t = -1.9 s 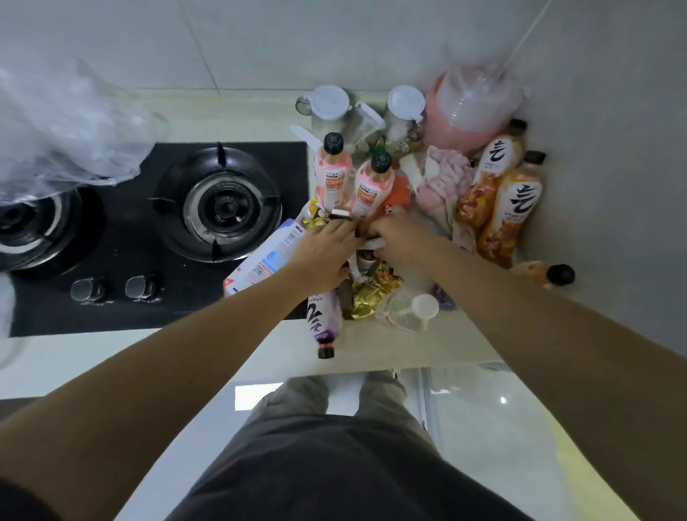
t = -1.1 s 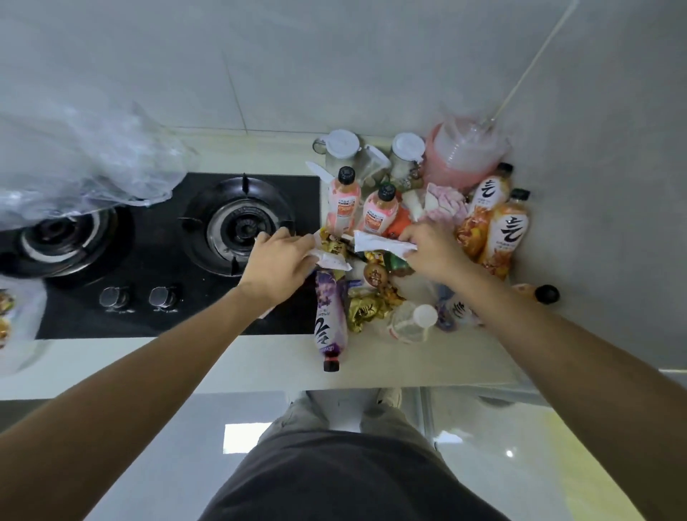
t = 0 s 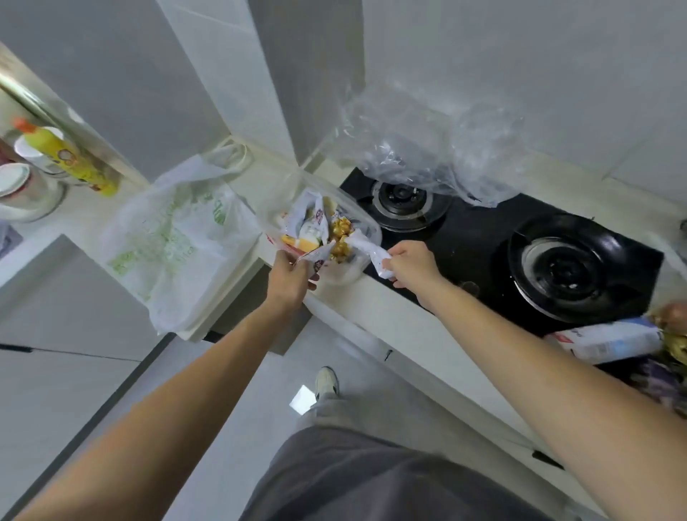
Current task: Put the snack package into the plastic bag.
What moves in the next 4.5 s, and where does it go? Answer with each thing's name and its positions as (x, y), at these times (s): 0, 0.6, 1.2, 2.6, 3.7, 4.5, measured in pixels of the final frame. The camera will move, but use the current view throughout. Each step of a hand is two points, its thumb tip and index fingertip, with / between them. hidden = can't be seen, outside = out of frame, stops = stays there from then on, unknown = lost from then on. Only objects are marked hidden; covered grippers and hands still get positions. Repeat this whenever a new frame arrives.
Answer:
white snack packet with red logo: (318, 254) (309, 207) (347, 218) hidden hidden hidden
white snack packet: (369, 251) (325, 211) (370, 234) hidden hidden hidden
left hand: (308, 265)/(302, 263) (307, 205)/(301, 203) (455, 285)/(451, 263) outside outside outside
right hand: (388, 266)/(387, 265) (341, 230)/(341, 229) (513, 322)/(533, 306) outside outside outside

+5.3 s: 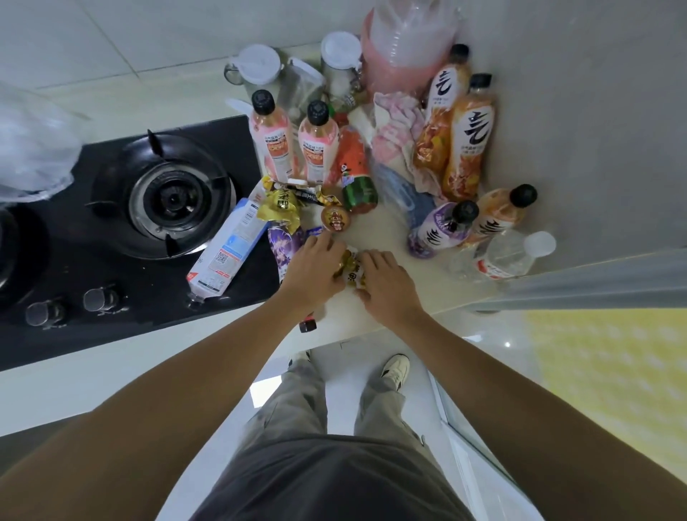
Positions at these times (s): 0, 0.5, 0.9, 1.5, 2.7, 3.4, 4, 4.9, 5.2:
gold foil snack packet: (346, 265) (295, 271) (90, 389) outside hidden outside stops
white and yellow nut packet: (360, 274) (344, 256) (163, 318) outside outside outside stops
round brown snack in wrapper: (335, 217) (335, 217) (335, 217) (335, 217) (335, 217) (335, 217) (335, 217) (325, 227) (330, 232)
left hand: (343, 282)/(339, 253) (301, 287)/(288, 266) (115, 406)/(75, 397) outside outside (10, 410)/(7, 362) (223, 321)/(210, 283) (299, 214)/(290, 192) (303, 218)/(298, 195)
right hand: (358, 295)/(363, 263) (339, 283)/(358, 262) (161, 364)/(173, 322) outside outside (64, 419)/(103, 379) (285, 331)/(311, 295) (326, 251)/(333, 228) (323, 260)/(337, 233)

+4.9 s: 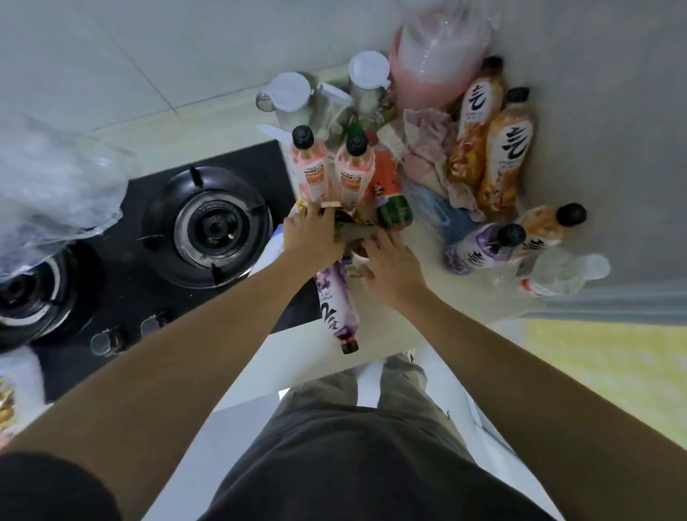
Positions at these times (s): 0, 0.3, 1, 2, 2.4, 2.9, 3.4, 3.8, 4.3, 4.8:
gold foil snack packet: (316, 223) (318, 226) (285, 263) outside outside outside outside outside stops
round brown snack in wrapper: (361, 247) (367, 252) (346, 264) outside outside outside outside outside stops
left hand: (337, 238)/(325, 215) (340, 241)/(333, 218) (299, 274)/(292, 257) outside outside outside outside outside (195, 417)/(187, 373) (311, 313)/(302, 282)
right hand: (363, 272)/(369, 248) (361, 281)/(373, 253) (346, 279)/(356, 262) outside outside outside outside outside (225, 423)/(243, 375) (353, 323)/(370, 284)

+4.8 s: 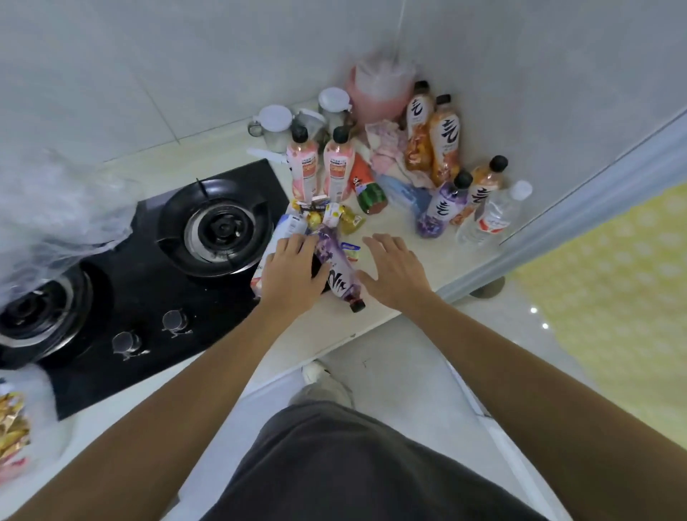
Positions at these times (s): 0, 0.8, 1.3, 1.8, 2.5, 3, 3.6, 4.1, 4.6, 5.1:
small blue and white snack packet: (350, 251) (347, 240) hidden hidden hidden (249, 384) outside outside outside outside
small yellow and white snack packet: (342, 218) (336, 211) (370, 226) (380, 232) (370, 258) (283, 311) (30, 457) outside outside outside
left hand: (326, 263)/(314, 242) (369, 265)/(357, 240) (360, 280)/(358, 257) (363, 261)/(361, 249) (358, 284)/(349, 270) (264, 405)/(255, 383) outside outside outside (5, 424)/outside
right hand: (360, 271)/(368, 239) (368, 230)/(341, 207) (387, 245)/(382, 233) (395, 248)/(387, 229) (387, 270)/(375, 247) (298, 321)/(287, 303) (38, 485)/(20, 460) outside outside (66, 401)/(82, 362)

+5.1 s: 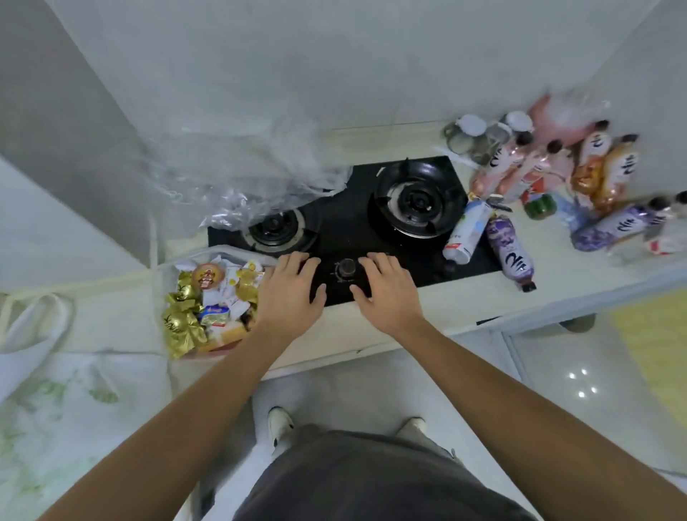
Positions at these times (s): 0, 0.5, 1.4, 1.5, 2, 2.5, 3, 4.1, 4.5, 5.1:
white and yellow nut packet: (485, 206) (485, 206) (491, 207) (487, 209) (489, 213) (491, 216) (507, 227) (543, 241) (470, 315) (300, 399)
black stick packet with orange ends: (492, 204) (492, 204) (492, 204) (485, 203) (493, 214) (501, 225) (533, 236) (544, 234) (478, 281) (327, 338)
left hand: (320, 290)/(313, 266) (495, 283)/(481, 262) (507, 202)/(491, 194) (502, 200)/(484, 194) (498, 204)/(481, 203) (503, 217)/(490, 206) (522, 237)/(507, 215) (562, 256)/(541, 226) (496, 331)/(463, 302) (329, 404)/(283, 394)
right hand: (354, 287)/(363, 263) (528, 272)/(534, 249) (522, 219)/(513, 200) (517, 217)/(506, 201) (510, 216)/(502, 203) (521, 223)/(515, 218) (549, 242)/(545, 232) (552, 228)/(547, 218) (481, 279)/(480, 270) (319, 339)/(317, 328)

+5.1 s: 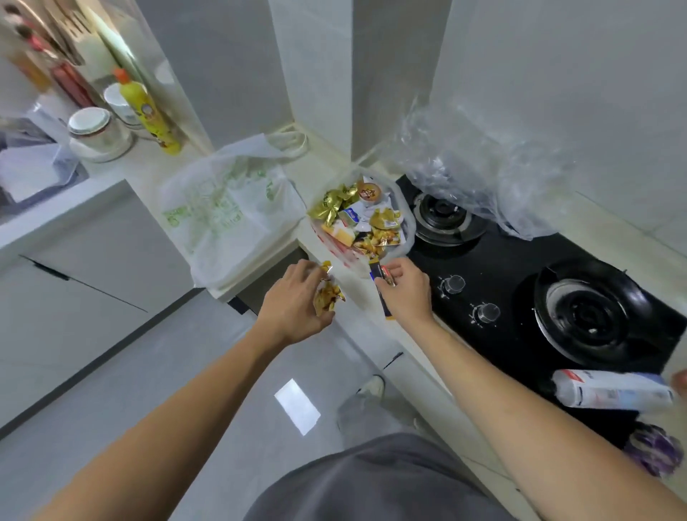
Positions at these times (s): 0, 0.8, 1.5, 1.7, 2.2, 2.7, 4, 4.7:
translucent plastic bag with red print: (363, 217) (363, 217) (363, 217) (365, 226) (368, 233) (363, 221) (358, 207) (359, 199)
white and yellow nut packet: (327, 290) (350, 206) (349, 200) stops
black stick packet with orange ends: (383, 290) (372, 198) (362, 194) stops
left hand: (335, 313)/(324, 275) (348, 216)/(354, 189) (328, 191)/(333, 176) (326, 191)/(330, 180) (329, 185)/(332, 184) (312, 171)/(323, 174) (312, 181)/(320, 164) (341, 126)/(329, 126)
right hand: (377, 281)/(384, 273) (378, 200)/(390, 199) (381, 216)/(394, 208) (387, 236)/(402, 225) (394, 254)/(405, 243) (397, 233)/(390, 236) (387, 193)/(386, 206) (405, 149)/(399, 163)

